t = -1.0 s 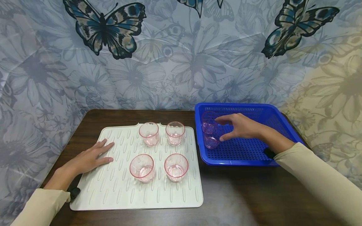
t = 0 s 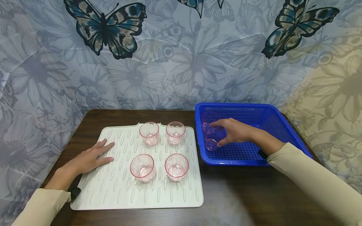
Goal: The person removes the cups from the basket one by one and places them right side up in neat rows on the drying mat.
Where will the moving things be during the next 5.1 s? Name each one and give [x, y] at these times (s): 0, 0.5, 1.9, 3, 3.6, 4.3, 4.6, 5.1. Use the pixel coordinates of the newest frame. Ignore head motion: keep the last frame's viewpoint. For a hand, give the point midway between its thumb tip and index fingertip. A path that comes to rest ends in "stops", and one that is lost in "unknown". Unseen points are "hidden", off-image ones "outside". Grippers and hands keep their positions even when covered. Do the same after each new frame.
clear pink plastic cup: [213, 138] [215, 132] [202, 111] [142, 130] [116, 156] [114, 166] stops
right hand: [218, 136] [221, 128] [208, 105] [145, 127] [118, 154] [117, 164] [116, 165] [135, 138]

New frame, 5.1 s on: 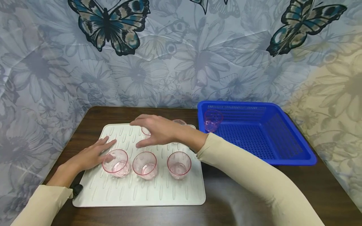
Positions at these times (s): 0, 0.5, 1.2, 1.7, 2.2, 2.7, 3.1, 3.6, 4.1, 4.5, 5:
clear pink plastic cup: [213, 120] [213, 120] [213, 120] [213, 119] [214, 108] [201, 100] [182, 100] [155, 105] [133, 111] [125, 120] [126, 131]
right hand: [138, 136] [198, 109] [218, 117] [219, 113] [220, 101] [205, 93] [186, 94] [160, 98] [136, 106] [127, 117] [127, 127]

